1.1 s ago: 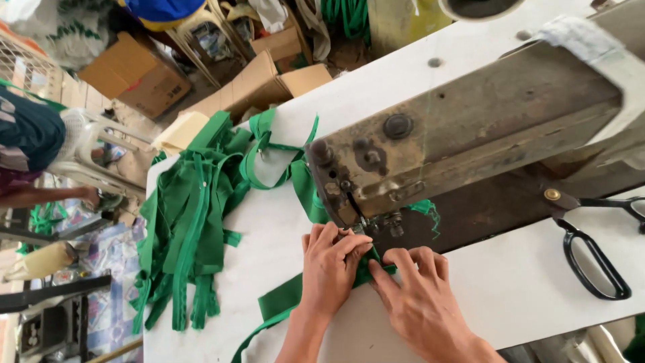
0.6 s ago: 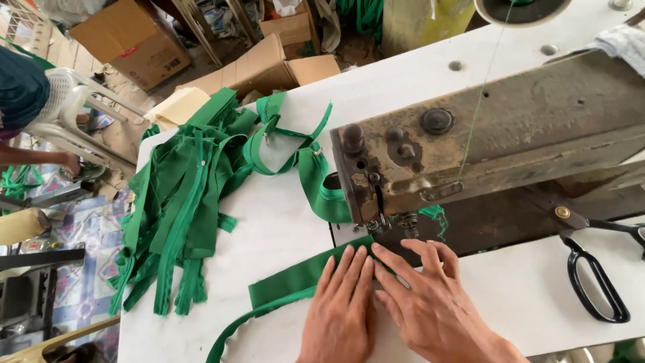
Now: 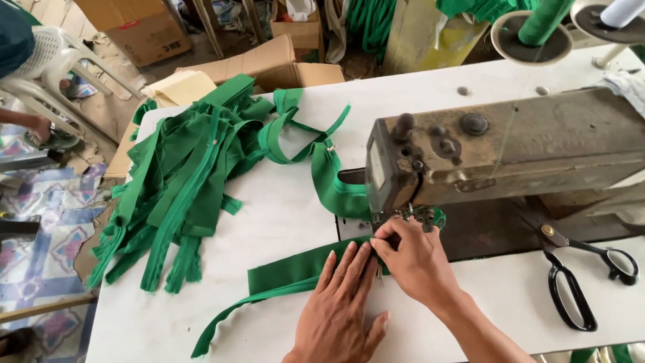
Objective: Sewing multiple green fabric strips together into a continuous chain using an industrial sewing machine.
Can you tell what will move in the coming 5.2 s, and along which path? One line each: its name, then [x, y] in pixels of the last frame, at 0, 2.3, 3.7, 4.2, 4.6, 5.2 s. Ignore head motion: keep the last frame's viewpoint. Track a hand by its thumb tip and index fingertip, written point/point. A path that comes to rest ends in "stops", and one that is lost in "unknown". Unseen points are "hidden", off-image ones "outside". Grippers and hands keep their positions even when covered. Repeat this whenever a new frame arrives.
green fabric strip with zipper: [304, 270] [302, 242] [288, 242] stops
left hand: [391, 315]/[376, 254] [384, 267]/[379, 232] [360, 254]/[371, 236] [357, 270]/[372, 234] [361, 275]/[373, 234] [361, 274]/[371, 235]

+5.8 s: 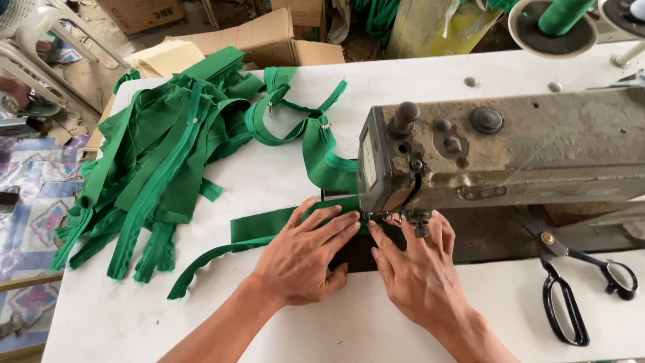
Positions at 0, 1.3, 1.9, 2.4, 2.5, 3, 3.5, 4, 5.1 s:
green fabric strip with zipper: [272, 226] [278, 226] [279, 224] [271, 223] [323, 212] [342, 269] [363, 248] [367, 288] [373, 274]
left hand: [346, 266]/[357, 221] [363, 256]/[363, 222] [364, 249]/[365, 220] [345, 239]/[354, 213] [308, 235]/[313, 213] [319, 346]/[320, 362] [377, 311]/[367, 300] [348, 273]/[363, 233] [367, 283]/[369, 246]

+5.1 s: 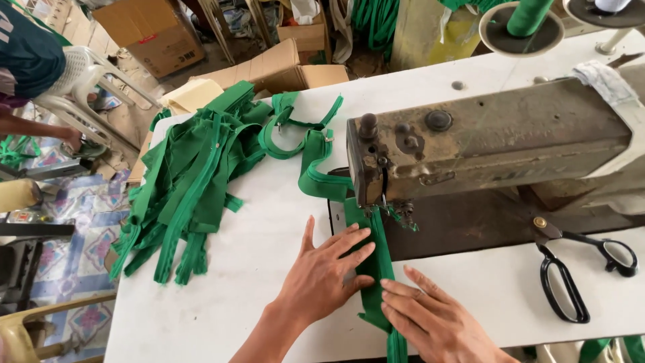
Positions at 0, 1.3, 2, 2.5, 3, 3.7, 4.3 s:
green fabric strip with zipper: [377, 270] [370, 251] [376, 251] [375, 245] [375, 230] [369, 221] [345, 179]
left hand: [372, 279]/[373, 246] [376, 282]/[382, 286] [365, 273]/[375, 249] [356, 241]/[366, 218] [365, 265]/[373, 243] [358, 266]/[366, 237] [348, 239]/[359, 216]
right hand: [391, 334]/[378, 308] [397, 292]/[384, 279] [387, 318]/[375, 302] [388, 285]/[376, 274] [389, 277]/[378, 266] [390, 264]/[375, 256] [388, 253]/[369, 239]

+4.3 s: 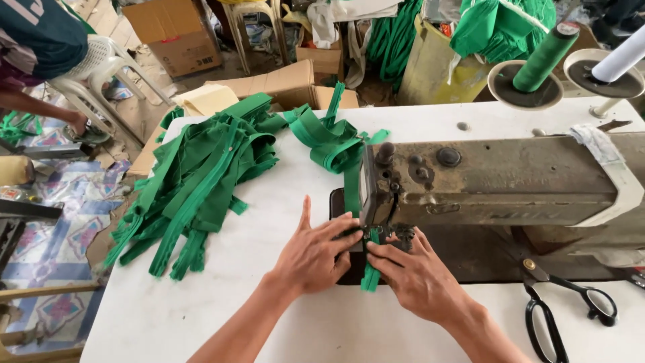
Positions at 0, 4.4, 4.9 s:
green fabric strip with zipper: [353, 197] [325, 209] [325, 209]
green fabric strip with zipper: hidden [365, 313] [344, 326]
left hand: [350, 254]/[361, 234] [372, 340]/[365, 298] [335, 338]/[340, 301]

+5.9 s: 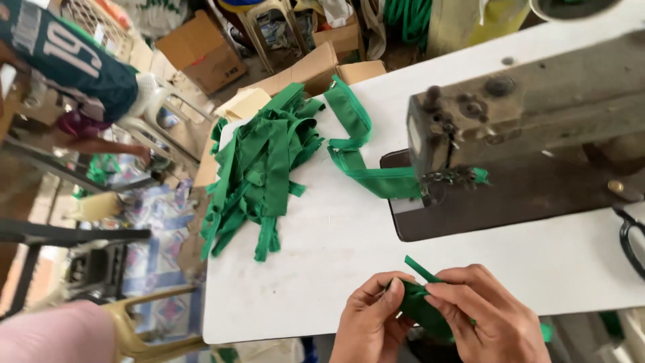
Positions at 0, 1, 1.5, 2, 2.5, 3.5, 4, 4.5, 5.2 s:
green fabric strip with zipper: [421, 305] [452, 320] [449, 321] [454, 310] [462, 311] [403, 288] [348, 258] [346, 265] [350, 229]
left hand: [399, 277]/[410, 282] [420, 291]/[413, 291] [420, 294]/[412, 279] [434, 292]/[437, 278] [463, 291]/[461, 276] [404, 252]/[410, 253] [433, 210]/[440, 205] [428, 206]/[427, 197] [418, 237]/[424, 221]
right hand: [433, 296]/[429, 295] [461, 307]/[458, 304] [471, 304]/[473, 308] [471, 299]/[474, 300] [482, 286]/[479, 292] [419, 270]/[416, 275] [440, 231]/[443, 226] [440, 245]/[442, 224] [438, 251]/[437, 231]

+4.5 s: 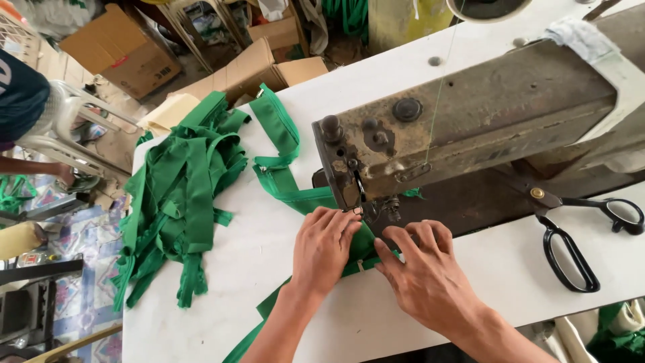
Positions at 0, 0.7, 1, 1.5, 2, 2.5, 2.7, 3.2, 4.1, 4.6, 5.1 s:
green fabric strip with zipper: [276, 305] [279, 261] [282, 258] [284, 257] [284, 255] [280, 257] [280, 256] stops
left hand: [362, 226]/[361, 215] [354, 261]/[359, 243] [368, 284]/[361, 243] [376, 292]/[362, 240] [379, 292]/[364, 240] [372, 282]/[360, 235] [373, 279]/[359, 231] [378, 276]/[359, 227] [384, 269]/[360, 227] stops
right hand: [378, 267]/[379, 243] [376, 274]/[373, 252] [378, 240]/[375, 235] [371, 223]/[374, 224] [375, 240]/[371, 232] [376, 254]/[363, 232] [375, 252]/[364, 228] [374, 254]/[363, 228] [570, 211]/[633, 159] [568, 208]/[605, 171] [564, 210]/[622, 165]

